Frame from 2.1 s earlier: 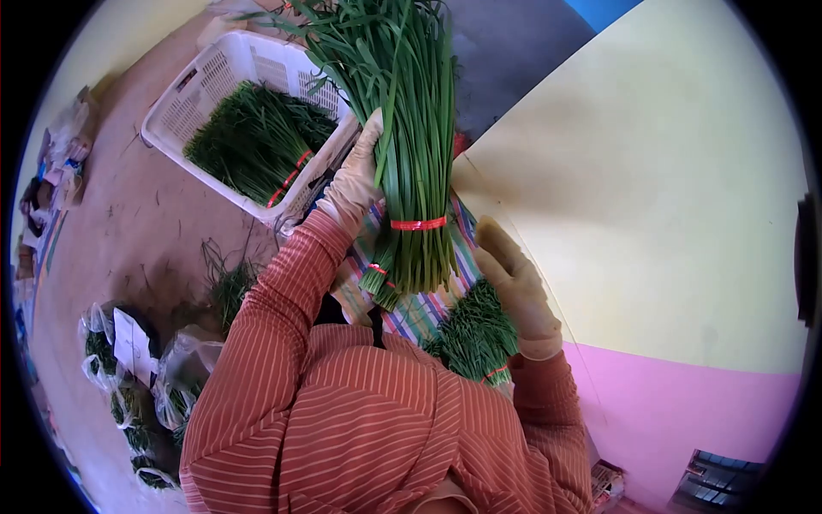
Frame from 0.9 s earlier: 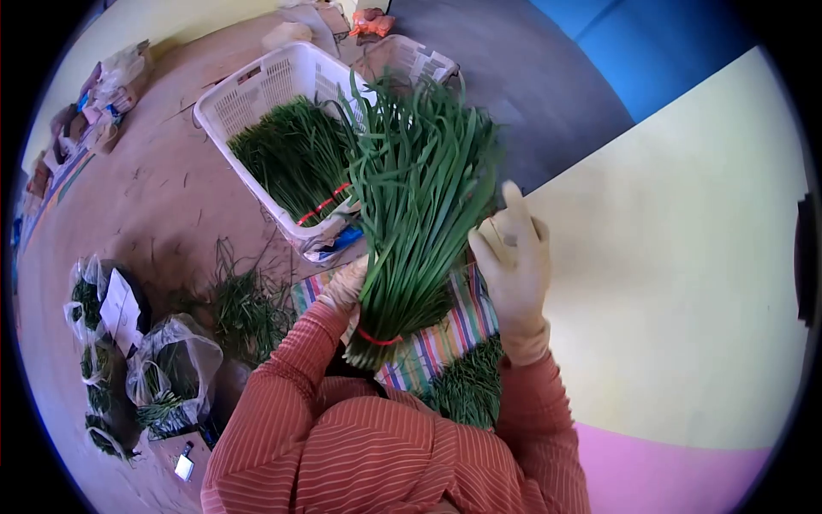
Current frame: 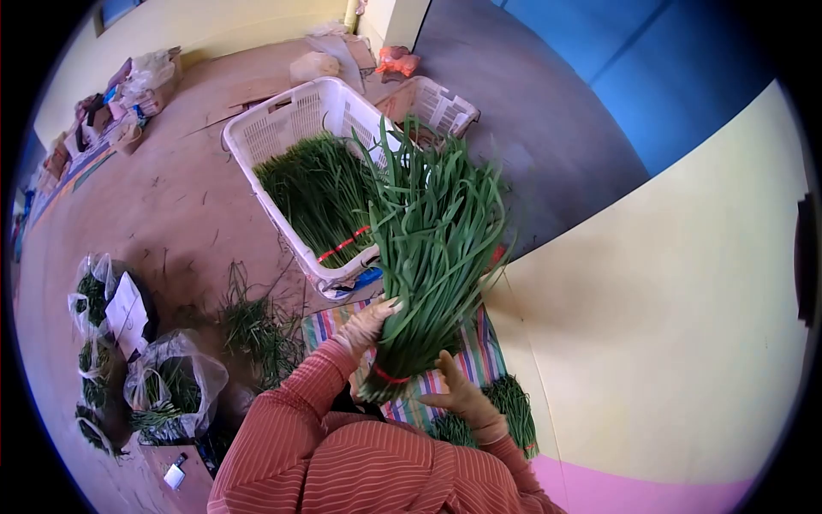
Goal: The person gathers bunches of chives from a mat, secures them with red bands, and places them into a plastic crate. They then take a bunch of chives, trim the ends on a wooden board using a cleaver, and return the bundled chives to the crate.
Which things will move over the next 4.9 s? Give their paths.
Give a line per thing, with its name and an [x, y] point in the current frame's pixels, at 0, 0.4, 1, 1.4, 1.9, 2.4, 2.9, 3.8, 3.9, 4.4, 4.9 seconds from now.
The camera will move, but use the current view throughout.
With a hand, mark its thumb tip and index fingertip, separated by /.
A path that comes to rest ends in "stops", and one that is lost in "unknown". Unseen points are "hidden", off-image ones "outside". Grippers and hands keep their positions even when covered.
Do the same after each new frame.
bunch of chives with red band: [421, 276] [454, 286] [460, 341] [453, 335] [442, 315] [448, 311] [448, 320] [427, 247] [426, 223] [409, 193] [353, 165]
left hand: [401, 301]/[412, 298] [439, 316]/[446, 305] [434, 374]/[441, 354] [431, 363]/[433, 345] [423, 337]/[430, 330] [432, 339]/[438, 327] [427, 343]/[435, 336] [411, 271]/[419, 266] [406, 242]/[415, 230] [392, 183]/[408, 191] [357, 179]/[372, 173]
right hand: [421, 396]/[441, 351] [484, 350]/[519, 317] [597, 245]/[595, 226] [488, 303]/[499, 274] [616, 238]/[623, 228] [478, 266]/[484, 250] [607, 248]/[609, 235] [440, 193]/[444, 182] [441, 173]/[442, 163] [568, 157]/[581, 137] [352, 174]/[380, 159]

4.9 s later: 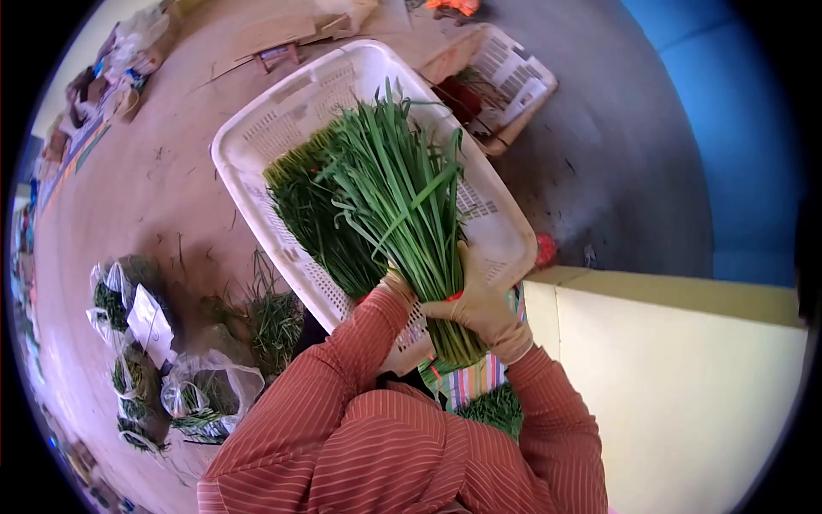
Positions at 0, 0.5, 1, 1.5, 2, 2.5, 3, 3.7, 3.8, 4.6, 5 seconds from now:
bunch of chives with red band: [414, 225] [422, 162] [393, 139] [409, 184] [406, 194] [406, 205] [410, 190] stops
left hand: [416, 235]/[439, 229] [411, 268]/[424, 281] [419, 245]/[421, 240] [435, 222]/[450, 201] [424, 221]/[439, 200] [414, 220]/[433, 205] [479, 264]/[485, 243] [481, 292]/[477, 267] [476, 280]/[475, 254] [645, 430]/[657, 440] [636, 442]/[642, 456]
right hand: [423, 312]/[458, 244] [440, 193]/[448, 171] [424, 192]/[437, 151] [435, 249]/[448, 220] [428, 256]/[445, 228] [422, 256]/[435, 240] [474, 323]/[492, 313] [449, 408]/[457, 404] [454, 415]/[460, 410] [502, 442]/[497, 440] [526, 433]/[509, 443]

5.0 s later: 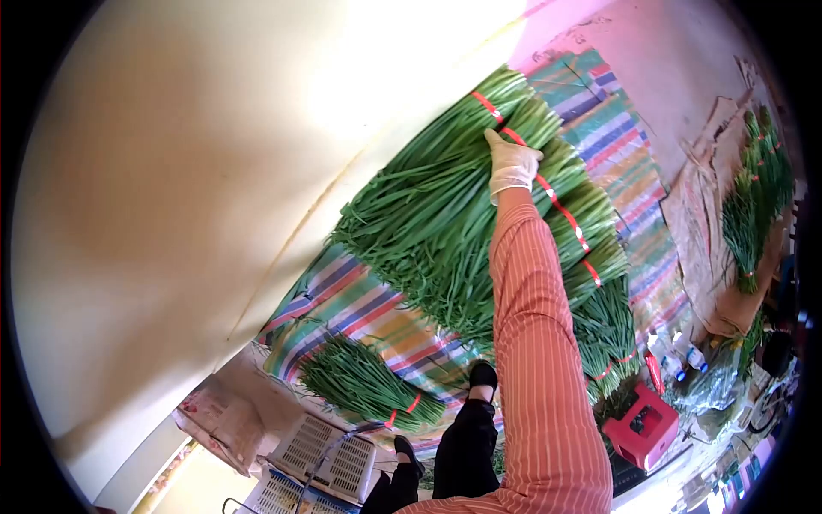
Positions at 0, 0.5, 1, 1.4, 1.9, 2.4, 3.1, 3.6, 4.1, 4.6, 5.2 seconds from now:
bunch of chives with red band: [462, 186] [472, 215] outside outside outside outside outside outside outside outside outside
right hand: [488, 135]/[539, 157] [506, 199]/[543, 174] unknown

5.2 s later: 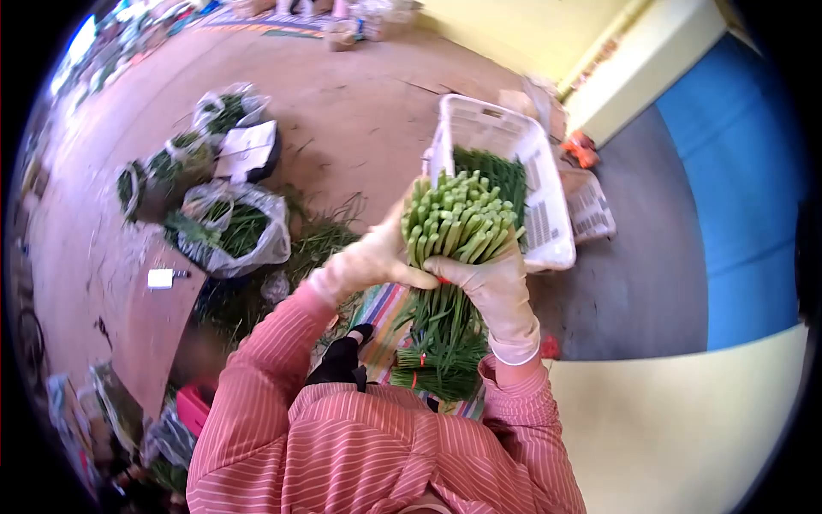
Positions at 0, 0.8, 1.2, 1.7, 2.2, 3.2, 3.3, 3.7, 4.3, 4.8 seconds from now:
bunch of chives with red band: [452, 263] [203, 226] [175, 206] [183, 220] [178, 222] [159, 223] [153, 238] [164, 267] [129, 339] [141, 327]
left hand: [431, 285]/[427, 201] [219, 243]/[228, 181] [198, 186]/[171, 170] [205, 198]/[172, 189] [205, 197]/[164, 195] [169, 224]/[156, 216] [166, 230]/[145, 223] [169, 259]/[153, 255] [137, 325]/[139, 321] [149, 319]/[133, 306]
right hand: [430, 260]/[460, 208] [176, 126]/[193, 97] [175, 183]/[171, 171] [196, 192]/[199, 191] [186, 185]/[187, 180] [154, 214]/[151, 230] [154, 227]/[158, 245] [161, 262]/[181, 271] [173, 279]/[177, 269] [180, 282]/[178, 275]

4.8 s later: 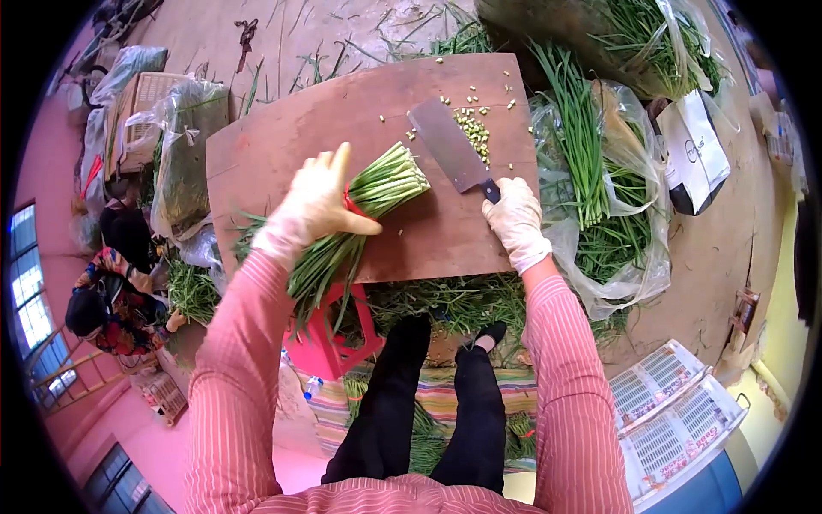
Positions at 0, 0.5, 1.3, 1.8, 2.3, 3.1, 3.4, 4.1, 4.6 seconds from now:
bunch of chives with red band: [331, 221] [326, 210] [323, 208] [326, 207] [331, 202] [329, 208] [329, 207] [335, 212] [365, 254]
cleaver with black handle: [456, 153] [463, 206] [416, 183] [409, 162] [413, 162] [427, 180] [415, 162] [488, 144] [488, 144]
left hand: [369, 229]/[343, 144] [407, 197]/[384, 156] [409, 192]/[387, 165] [409, 196]/[386, 161] [408, 197]/[387, 160] [410, 201]/[390, 155] [409, 199]/[388, 159] [382, 223]/[354, 140] [398, 273]/[367, 214]
right hand: [488, 204]/[498, 189] [457, 226]/[467, 205] [445, 251]/[452, 224] [433, 213]/[437, 200] [437, 213]/[438, 201] [452, 227]/[455, 213] [438, 202]/[439, 195] [443, 224]/[471, 205] [383, 234]/[405, 215]

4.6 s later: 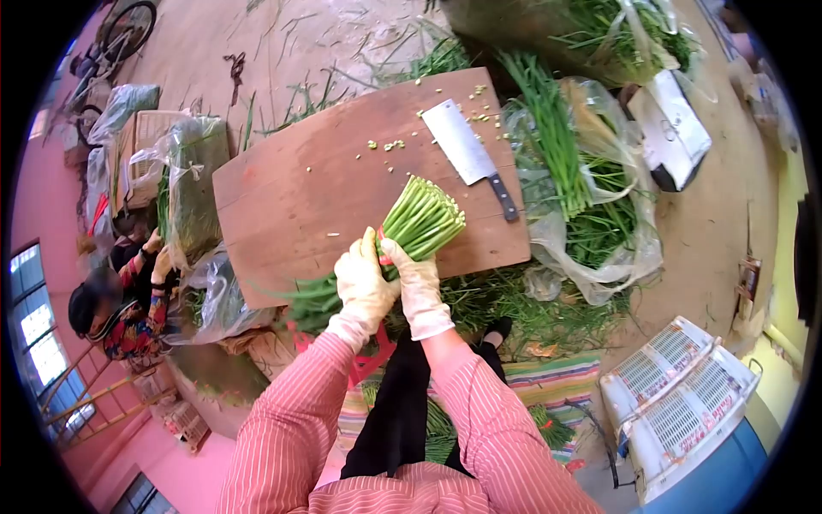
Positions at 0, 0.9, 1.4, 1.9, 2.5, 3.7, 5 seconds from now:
bunch of chives with red band: [370, 263] [666, 489] outside outside outside [699, 467] [714, 500]
left hand: [400, 278]/[368, 229] [666, 509]/[695, 450] outside/[694, 499] outside/[693, 494] outside/[692, 492] [712, 464]/[705, 451] [707, 510]/[727, 487]

